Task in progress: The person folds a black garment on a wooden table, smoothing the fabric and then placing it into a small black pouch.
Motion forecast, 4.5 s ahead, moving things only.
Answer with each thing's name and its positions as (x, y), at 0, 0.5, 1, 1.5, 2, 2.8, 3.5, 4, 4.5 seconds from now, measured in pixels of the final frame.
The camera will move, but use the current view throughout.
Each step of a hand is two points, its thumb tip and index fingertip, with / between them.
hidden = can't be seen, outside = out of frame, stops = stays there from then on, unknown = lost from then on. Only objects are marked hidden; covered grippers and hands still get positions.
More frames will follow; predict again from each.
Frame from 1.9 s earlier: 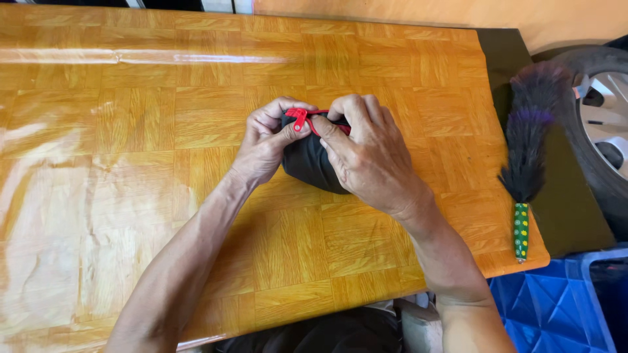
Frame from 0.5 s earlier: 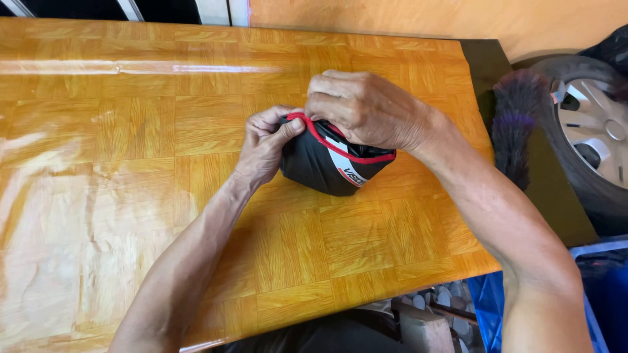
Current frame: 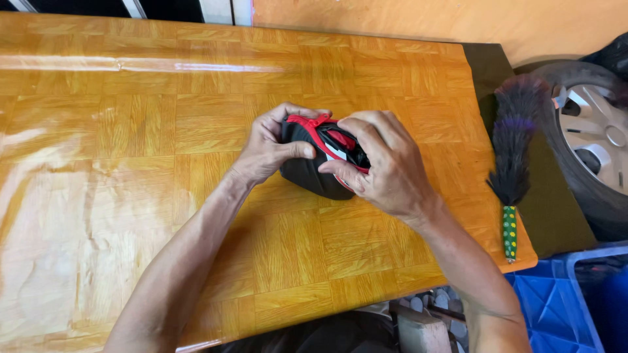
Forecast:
left hand: (325, 153)/(321, 112) (326, 151)/(320, 123) (326, 147)/(321, 125) (325, 144)/(320, 128) (325, 146)/(320, 128) (327, 172)/(326, 117) (327, 158)/(323, 124) stops
right hand: (320, 166)/(336, 121) (328, 148)/(322, 137) (333, 143)/(324, 139) (330, 130)/(316, 122) (321, 127)/(332, 133) (325, 174)/(343, 149) (333, 162)/(336, 144) (336, 154)/(333, 141) (340, 154)/(334, 140)

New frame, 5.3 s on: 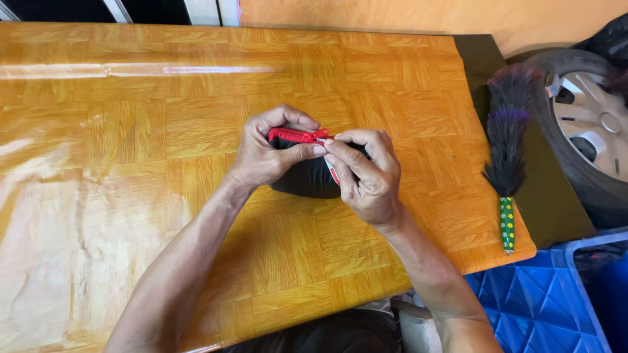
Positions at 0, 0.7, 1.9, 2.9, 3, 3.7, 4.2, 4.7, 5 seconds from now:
left hand: (322, 152)/(314, 126) (325, 152)/(316, 125) (327, 153)/(316, 121) (325, 148)/(314, 126) (320, 145)/(311, 126) (323, 152)/(311, 128) (327, 152)/(319, 130) (327, 144)/(335, 138) (319, 132)/(323, 132)
right hand: (330, 153)/(326, 143) (330, 146)/(324, 144) (320, 138)/(308, 137) (295, 163)/(292, 141) (297, 157)/(292, 145) (322, 135)/(318, 145) (331, 141)/(322, 129) (330, 156)/(328, 144) (330, 148)/(329, 140)

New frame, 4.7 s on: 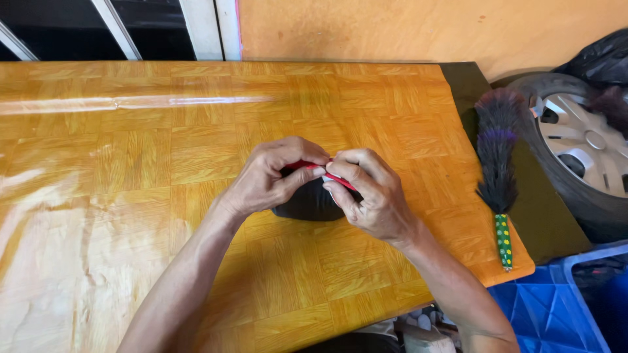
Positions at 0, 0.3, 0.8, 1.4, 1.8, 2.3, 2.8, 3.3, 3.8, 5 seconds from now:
left hand: (325, 170)/(332, 163) (317, 158)/(321, 158) (319, 174)/(319, 149) (322, 180)/(322, 146) (323, 176)/(320, 148) (323, 179)/(316, 145) (324, 180)/(314, 145) (325, 180)/(317, 150) (324, 177)/(315, 153) (324, 176)/(312, 151)
right hand: (328, 181)/(326, 169) (328, 173)/(326, 166) (329, 169)/(327, 168) (321, 172)/(329, 173) (320, 167)/(332, 171) (330, 171)/(334, 176) (333, 173)/(325, 170) (332, 171)/(327, 174) (331, 174)/(332, 170) (320, 169)/(309, 173)

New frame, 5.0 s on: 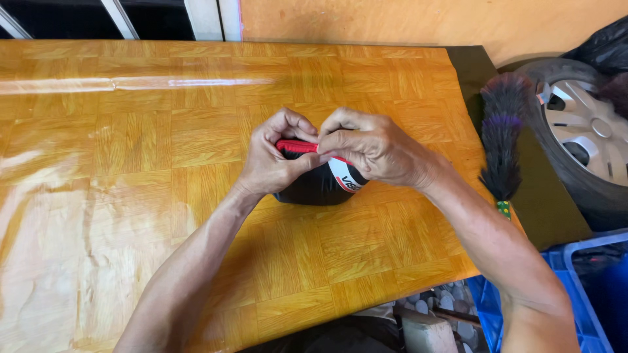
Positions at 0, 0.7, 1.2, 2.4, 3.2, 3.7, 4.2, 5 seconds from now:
left hand: (327, 158)/(315, 132) (325, 163)/(322, 130) (314, 171)/(315, 146) (323, 159)/(323, 149) (323, 159)/(325, 148) (322, 158)/(329, 152) (327, 161)/(325, 154) (325, 158)/(323, 147)
right hand: (324, 150)/(312, 154) (338, 188)/(342, 147) (323, 171)/(331, 155) (337, 164)/(367, 146) (350, 151)/(357, 159) (347, 154)/(356, 150) (326, 148)/(315, 152) (357, 161)/(358, 128)

